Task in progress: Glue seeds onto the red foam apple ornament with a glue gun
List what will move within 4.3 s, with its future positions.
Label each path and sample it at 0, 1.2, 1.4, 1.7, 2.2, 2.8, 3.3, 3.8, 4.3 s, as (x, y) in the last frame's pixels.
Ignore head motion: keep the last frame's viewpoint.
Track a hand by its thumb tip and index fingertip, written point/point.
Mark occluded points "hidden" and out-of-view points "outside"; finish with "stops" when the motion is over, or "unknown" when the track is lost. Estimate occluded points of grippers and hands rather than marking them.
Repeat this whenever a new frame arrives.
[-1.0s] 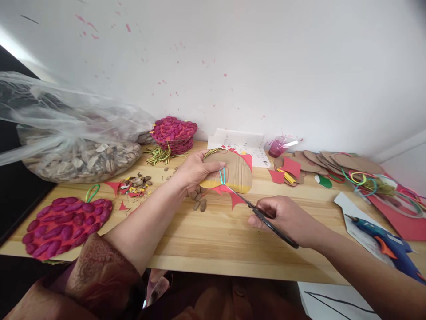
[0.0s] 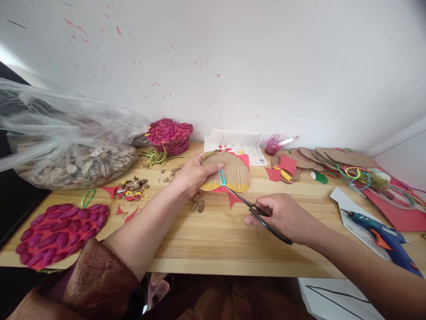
red foam and cardboard apple ornament: (226, 172) (225, 166) (228, 163) (233, 164) (233, 166) (229, 162) (229, 169) (238, 180) (236, 186)
black scissors: (257, 212) (260, 211) (279, 192) (264, 177) (265, 179) (280, 189) (291, 173) (284, 182) (280, 177)
pointed red foam scrap: hidden (227, 185) (238, 179) (248, 176) (247, 179) (227, 211) stops
left hand: (228, 166)/(223, 157) (227, 161)/(218, 153) (227, 160)/(215, 152) (231, 165)/(221, 155) (230, 165)/(219, 154) (226, 160)/(220, 153) (225, 165)/(217, 153) (216, 148)/(237, 166) (240, 182)/(238, 175)
right hand: (246, 220)/(269, 221) (254, 224)/(272, 222) (254, 198)/(261, 204) (245, 176)/(246, 182) (241, 181)/(248, 187) (254, 195)/(259, 197) (261, 172)/(266, 167) (258, 184)/(266, 183) (257, 181)/(264, 188)

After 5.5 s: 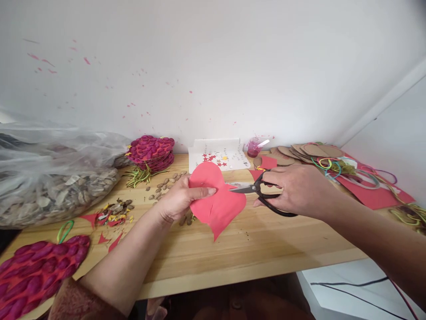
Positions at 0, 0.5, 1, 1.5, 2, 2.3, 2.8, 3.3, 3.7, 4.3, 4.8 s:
red foam and cardboard apple ornament: (216, 198) (216, 198) (216, 198) (216, 199) (216, 199) (217, 199) (217, 200) (217, 199) (217, 199) (216, 197) (221, 185)
black scissors: (260, 188) (259, 188) (260, 188) (260, 188) (260, 189) (260, 189) (261, 190) (260, 189) (260, 189) (265, 178) (254, 170)
right hand: (255, 202)/(268, 190) (258, 194)/(268, 188) (259, 193)/(267, 188) (259, 193)/(267, 187) (258, 195)/(268, 187) (258, 195)/(267, 188) (260, 197)/(269, 192) (257, 198)/(267, 190) (254, 202)/(270, 192) (253, 189)/(274, 190) (241, 173)/(248, 182)

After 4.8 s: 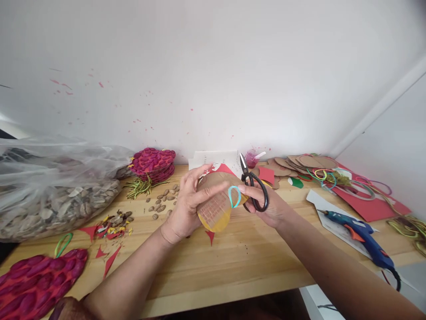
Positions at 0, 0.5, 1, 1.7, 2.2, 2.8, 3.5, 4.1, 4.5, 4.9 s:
red foam and cardboard apple ornament: (220, 197) (215, 185) (213, 184) (211, 183) (210, 183) (207, 182) (205, 185) (207, 188) (206, 189) (208, 194)
black scissors: (250, 182) (247, 182) (247, 187) (243, 199) (242, 199) (241, 199) (241, 202) stops
left hand: (220, 202)/(223, 186) (214, 191)/(213, 184) (214, 192)/(212, 186) (207, 185)/(205, 181) (207, 185)/(204, 181) (205, 184)/(202, 181) (203, 187)/(201, 183) (206, 191)/(203, 187) (205, 191)/(203, 187) (207, 195)/(207, 188)
right hand: (239, 185)/(245, 194) (231, 187)/(238, 191) (232, 193)/(240, 197) (234, 198)/(240, 209) (232, 201)/(244, 209) (230, 204)/(246, 209) (229, 208)/(246, 211) (231, 204)/(246, 211) (231, 210)/(248, 211) (231, 211)/(247, 211)

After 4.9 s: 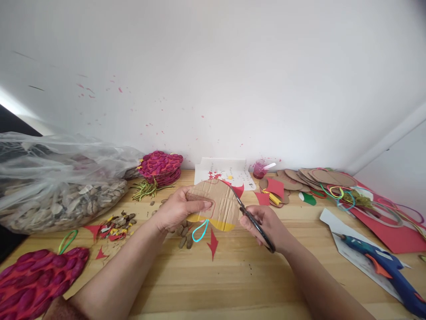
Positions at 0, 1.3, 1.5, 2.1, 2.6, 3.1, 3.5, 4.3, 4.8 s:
red foam and cardboard apple ornament: (213, 204) (212, 210) (212, 211) (213, 224) (216, 222) (217, 222) (217, 223) (217, 228) (218, 229)
black scissors: (250, 217) (252, 220) (251, 219) (251, 223) (251, 222) (251, 222) (251, 223) stops
curved red foam scrap: (238, 191) (240, 198) (239, 198) (238, 203) (237, 204) (239, 206) (240, 207) stops
left hand: (213, 206)/(212, 198) (212, 212)/(216, 200) (212, 214)/(215, 200) (214, 213)/(217, 195) (215, 213)/(220, 210) (215, 214)/(218, 214) (214, 214)/(219, 216) (216, 218)/(220, 222) (217, 219)/(220, 222)
right hand: (236, 225)/(253, 227) (238, 227)/(261, 228) (239, 228)/(261, 227) (239, 233)/(261, 228) (240, 231)/(261, 230) (242, 233)/(262, 229) (242, 234)/(261, 229) (241, 238)/(255, 234) (241, 236)/(261, 232)

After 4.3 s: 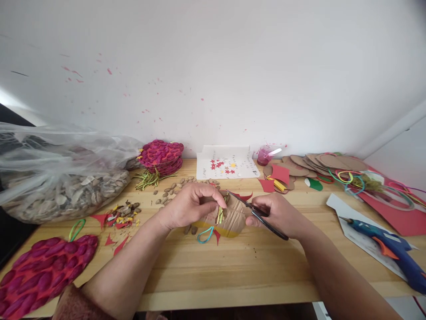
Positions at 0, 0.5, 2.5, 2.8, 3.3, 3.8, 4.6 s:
red foam and cardboard apple ornament: (222, 214) (222, 216) hidden (208, 172) (233, 193) (248, 219) (272, 213)
black scissors: (256, 212) (257, 212) (281, 223) (299, 219) (306, 217) (312, 222) (312, 222)
curved red foam scrap: (244, 197) (243, 196) hidden (226, 200) stops
right hand: (246, 224)/(260, 220) (246, 222)/(266, 217) (267, 228)/(273, 237) (290, 223)/(310, 235) (305, 223)/(310, 220) (257, 228)/(257, 235) (299, 214)/(279, 209)

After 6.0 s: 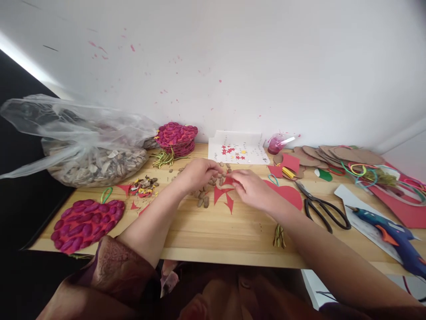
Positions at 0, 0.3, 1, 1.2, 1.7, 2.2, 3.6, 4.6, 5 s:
red foam scrap: (219, 193) (220, 196) (231, 201) (235, 209) (231, 206) (226, 202) (226, 202) (226, 202) (237, 207)
curved red foam scrap: (229, 181) (230, 191) (243, 201) (242, 200) (248, 204) stops
small bunch of brown seeds: (203, 198) (204, 200) (203, 197) (203, 195) (202, 195) (203, 182) (206, 180) (213, 180) (201, 187)
left hand: (215, 174)/(223, 176) (205, 188)/(207, 190) (225, 197)/(228, 198) (239, 216)/(237, 197) (236, 214)/(241, 198) (217, 199)/(217, 200) (207, 191)/(209, 193) (211, 186)/(207, 188) (239, 209)/(241, 197)
right hand: (233, 184)/(226, 181) (233, 197)/(225, 195) (243, 191)/(241, 188) (239, 192)/(239, 186) (236, 184)/(235, 177) (237, 185)/(236, 178) (245, 187)/(245, 181) (245, 177)/(246, 170) (244, 177)/(244, 169)

